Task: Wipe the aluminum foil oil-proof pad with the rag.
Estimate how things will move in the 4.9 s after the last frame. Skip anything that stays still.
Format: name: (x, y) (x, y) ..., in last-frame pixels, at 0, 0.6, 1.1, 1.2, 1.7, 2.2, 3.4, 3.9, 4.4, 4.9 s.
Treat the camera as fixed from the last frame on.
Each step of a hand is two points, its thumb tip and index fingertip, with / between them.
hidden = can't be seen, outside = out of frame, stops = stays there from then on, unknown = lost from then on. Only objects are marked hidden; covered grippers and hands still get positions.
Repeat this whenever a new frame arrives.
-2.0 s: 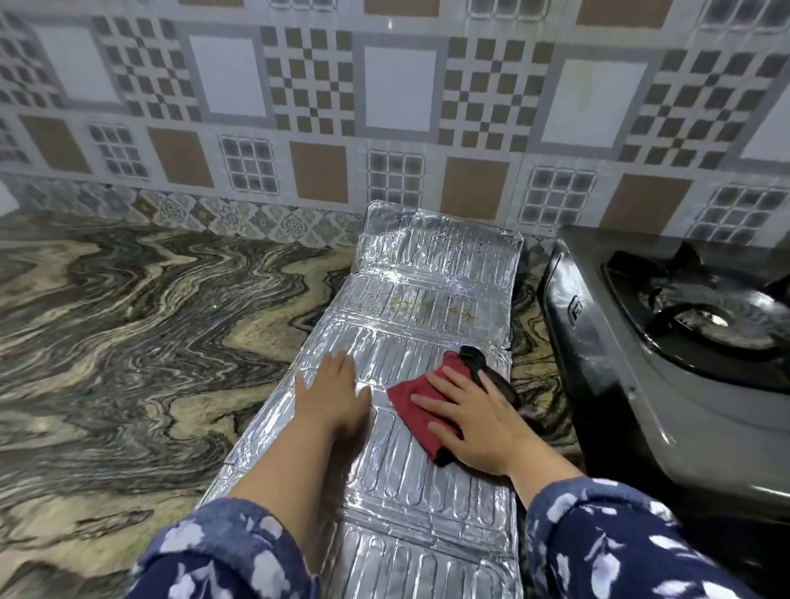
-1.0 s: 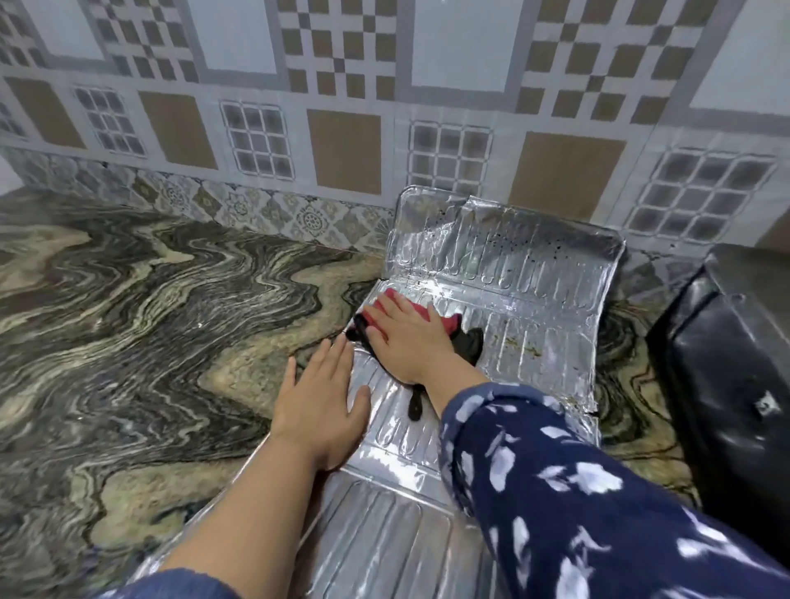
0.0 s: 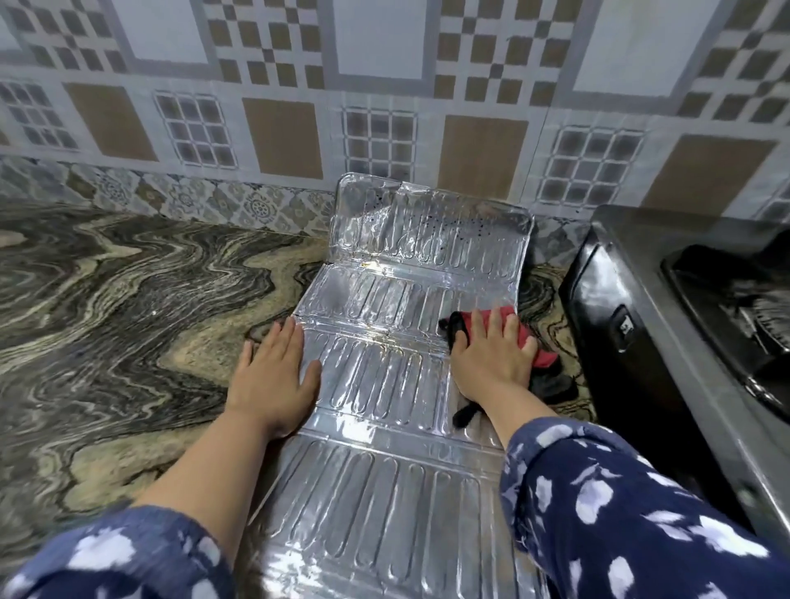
red and black rag: (509, 348) (403, 358) (528, 394) (523, 409) (456, 375) (397, 389) (486, 473) (424, 310) (364, 275) (374, 297)
folding aluminum foil oil-proof pad: (395, 438) (395, 438) (395, 438) (395, 438) (381, 433) (375, 443) (339, 453) (348, 443) (356, 421) (358, 453)
left hand: (316, 359)/(298, 319) (316, 361)/(295, 326) (315, 361)/(295, 326) (316, 364)/(294, 326) (310, 401)/(278, 354) (306, 401)/(278, 356) (295, 425)/(276, 386) (339, 341)/(318, 306) (343, 311)/(316, 285) (350, 331)/(324, 298)
right hand: (462, 330)/(479, 305) (332, 352)/(343, 316) (464, 374)/(469, 337) (460, 387)/(477, 338) (415, 362)/(419, 329) (363, 393)/(349, 354) (476, 482)/(471, 425) (418, 313)/(410, 276) (337, 280)/(323, 257) (342, 297)/(335, 278)

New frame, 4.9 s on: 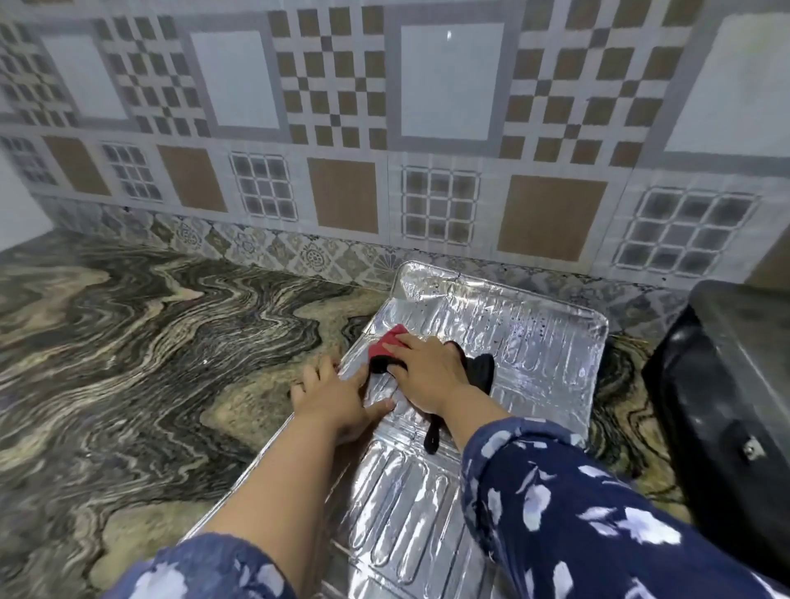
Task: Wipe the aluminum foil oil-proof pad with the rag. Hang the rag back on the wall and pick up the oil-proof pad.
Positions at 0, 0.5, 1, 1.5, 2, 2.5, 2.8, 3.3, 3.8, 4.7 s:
red and black rag: (422, 361) (420, 343) (491, 339) (589, 378) (627, 482) (625, 485) hidden hidden outside outside
folding aluminum foil oil-proof pad: (395, 550) (403, 583) stops
left hand: (394, 399)/(369, 358) (398, 410)/(358, 363) (394, 409)/(356, 363) (397, 409)/(358, 365) (397, 409)/(357, 366) (530, 322)/(534, 378) (631, 240)/(638, 270) outside outside (498, 231)/(530, 221)
right hand: (388, 359)/(382, 337) (384, 342)/(384, 316) (453, 334)/(464, 309) (551, 369)/(577, 348) (564, 444)/(603, 414) (556, 374)/(546, 335) (676, 356)/(695, 233) outside outside (647, 199)/(626, 178)

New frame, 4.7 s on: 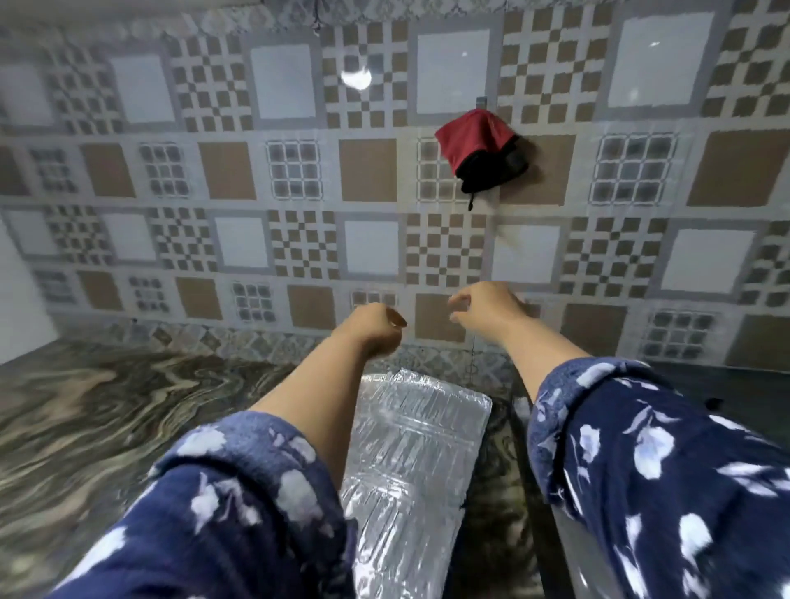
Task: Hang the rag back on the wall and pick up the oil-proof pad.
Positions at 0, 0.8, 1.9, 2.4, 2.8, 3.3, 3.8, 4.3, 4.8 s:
folding aluminum foil oil-proof pad: (389, 543) outside (82, 598) outside outside (59, 378) (422, 225) (573, 249) (590, 308)
left hand: (387, 331)/(405, 325) outside/(143, 593) outside outside outside outside (293, 131)/(274, 131) (483, 191)/(486, 182) (511, 254)/(519, 247)
right hand: (449, 314)/(445, 304) (207, 562)/(201, 551) (133, 391)/(109, 390) (92, 364)/(73, 361) (161, 355)/(149, 350) (242, 194)/(233, 182) (498, 111)/(489, 105) (647, 173)/(641, 167) (666, 258)/(657, 254)

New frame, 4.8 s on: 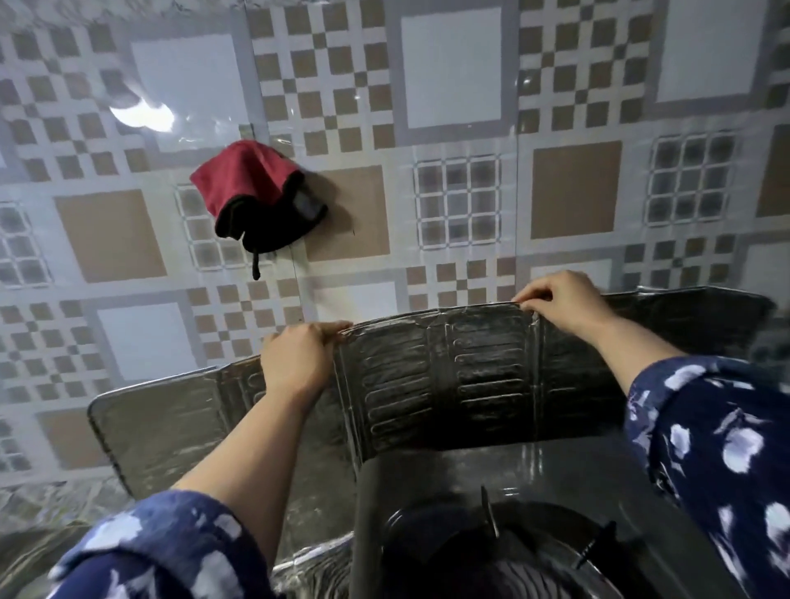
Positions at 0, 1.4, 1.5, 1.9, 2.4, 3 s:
folding aluminum foil oil-proof pad: (444, 389) (458, 402) (457, 395) (449, 410) (442, 422) (436, 417)
left hand: (333, 332)/(346, 318) (269, 352)/(301, 334) (292, 340)/(311, 322) (306, 362)/(316, 345) (313, 383)/(323, 370) (294, 390)/(290, 370)
right hand: (524, 307)/(514, 302) (415, 309)/(403, 309) (416, 302)/(405, 302) (409, 319)/(399, 321) (404, 327)/(393, 328) (390, 328)/(378, 318)

